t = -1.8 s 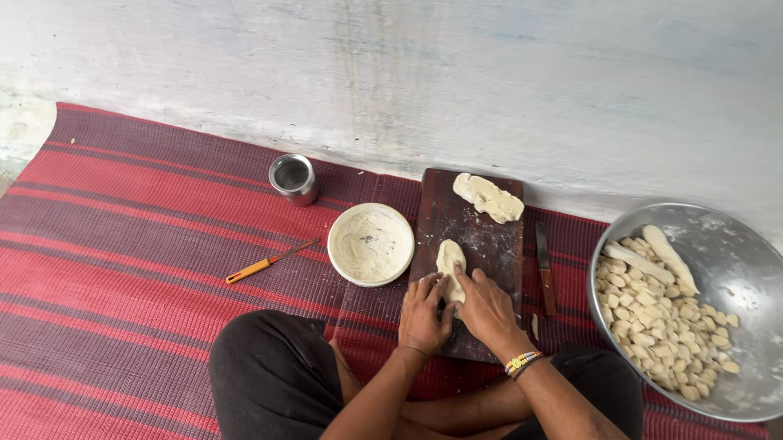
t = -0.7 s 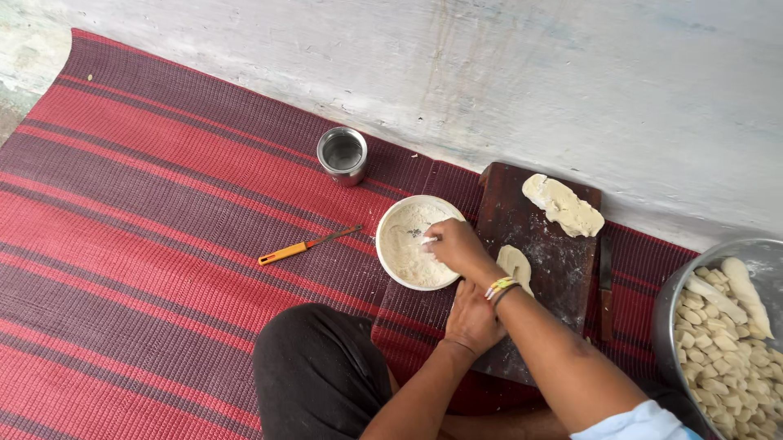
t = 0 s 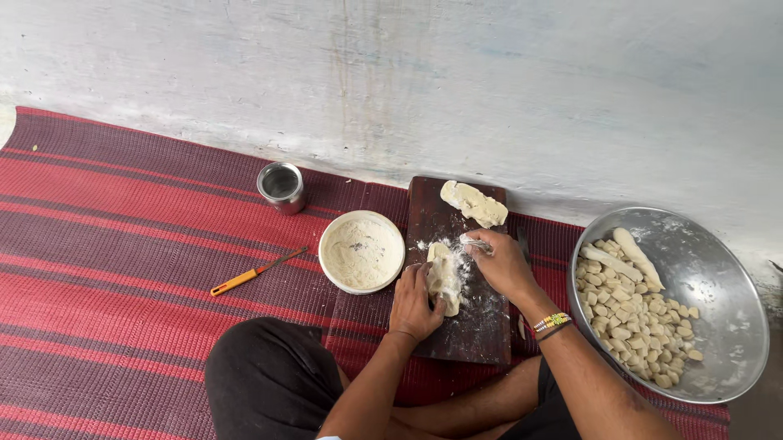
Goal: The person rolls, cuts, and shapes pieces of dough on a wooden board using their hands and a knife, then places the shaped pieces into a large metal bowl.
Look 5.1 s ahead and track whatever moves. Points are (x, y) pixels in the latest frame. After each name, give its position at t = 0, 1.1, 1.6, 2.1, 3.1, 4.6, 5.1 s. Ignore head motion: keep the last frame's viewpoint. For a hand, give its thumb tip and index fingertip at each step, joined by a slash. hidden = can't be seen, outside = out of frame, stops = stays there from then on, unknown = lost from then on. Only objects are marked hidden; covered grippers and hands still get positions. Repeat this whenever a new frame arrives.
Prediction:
smooth pale lump of dough: (444, 277) (458, 288) (456, 259) (486, 289) (467, 250) (473, 270) (473, 265)
left hand: (442, 297)/(427, 261) (448, 299)/(454, 274) (456, 244)/(453, 235) (472, 294)/(479, 271) (464, 244)/(462, 228) (463, 289)/(449, 274) (453, 282)/(457, 261)
right hand: (465, 249)/(466, 236) (470, 293)/(468, 284) (472, 241)/(471, 239) (496, 301)/(488, 281) (478, 239)/(480, 236) (486, 259)/(482, 257) (474, 291)/(475, 291)

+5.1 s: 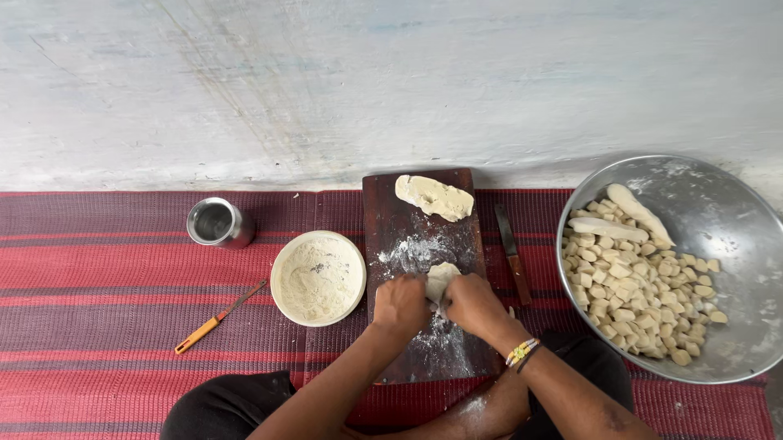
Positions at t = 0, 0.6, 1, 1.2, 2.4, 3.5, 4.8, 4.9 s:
smooth pale lump of dough: (440, 282) (436, 268) (425, 335) (421, 317) (432, 314) (420, 276) stops
left hand: (422, 307)/(423, 280) (418, 286)/(421, 269) (416, 338)/(414, 315) (409, 328)/(405, 302) (403, 334)/(398, 294) (406, 344)/(397, 331) (407, 322)/(382, 286) (410, 320)/(391, 284)
right hand: (446, 311)/(448, 312) (440, 294)/(441, 296) (420, 300)/(428, 305) (420, 286)/(428, 293) (412, 276)/(417, 270) (473, 342)/(473, 347) (445, 254)/(451, 241) (433, 245)/(433, 238)

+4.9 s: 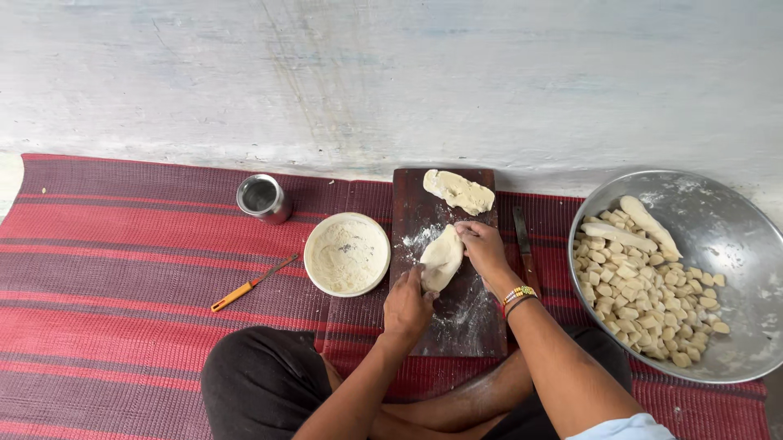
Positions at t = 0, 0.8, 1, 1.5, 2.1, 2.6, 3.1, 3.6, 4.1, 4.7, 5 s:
smooth pale lump of dough: (442, 258) (424, 244) (422, 240) (422, 250) (417, 230) (420, 265) (426, 243) (420, 263) (432, 238) (450, 236) (451, 243)
left hand: (433, 296)/(418, 262) (417, 248)/(414, 243) (422, 247)/(409, 240) (407, 269)/(409, 251) (411, 234)/(401, 222) (417, 271)/(420, 257) (422, 243)/(414, 229) (408, 279)/(412, 263) (343, 270)/(343, 271) (429, 224)/(437, 214) (439, 253)/(430, 224)
right hand: (459, 230)/(458, 225) (420, 223)/(414, 212) (422, 220)/(415, 211) (432, 256)/(431, 260) (416, 219)/(414, 220) (417, 230)/(427, 241) (424, 199)/(432, 204) (417, 231)/(425, 239) (422, 197)/(431, 215) (487, 221)/(482, 225) (470, 223)/(467, 223)

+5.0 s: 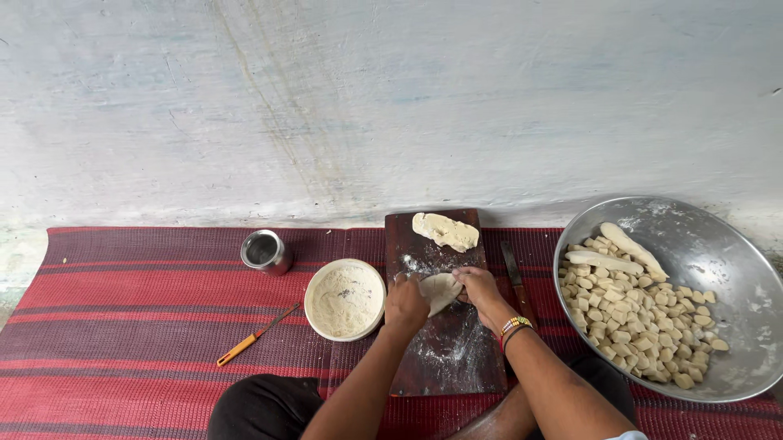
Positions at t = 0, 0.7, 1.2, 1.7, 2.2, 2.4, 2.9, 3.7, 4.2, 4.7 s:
smooth pale lump of dough: (439, 292) (434, 305) (419, 274) (430, 288) (427, 270) (430, 270) (425, 279) (432, 265) (432, 265) (450, 294)
left hand: (430, 302)/(419, 274) (416, 318)/(427, 280) (407, 274)/(407, 272) (413, 313)/(427, 289) (421, 270)/(419, 258) (417, 285)/(419, 265) (415, 285)/(414, 274) (341, 323)/(338, 324) (421, 266)/(423, 259) (440, 301)/(427, 281)
right hand: (457, 271)/(455, 271) (443, 300)/(440, 290) (424, 259)/(423, 255) (443, 303)/(442, 301) (434, 267)/(435, 267) (441, 275)/(438, 267) (438, 279)/(435, 276) (474, 309)/(474, 300) (475, 318)/(473, 312) (467, 289)/(464, 292)

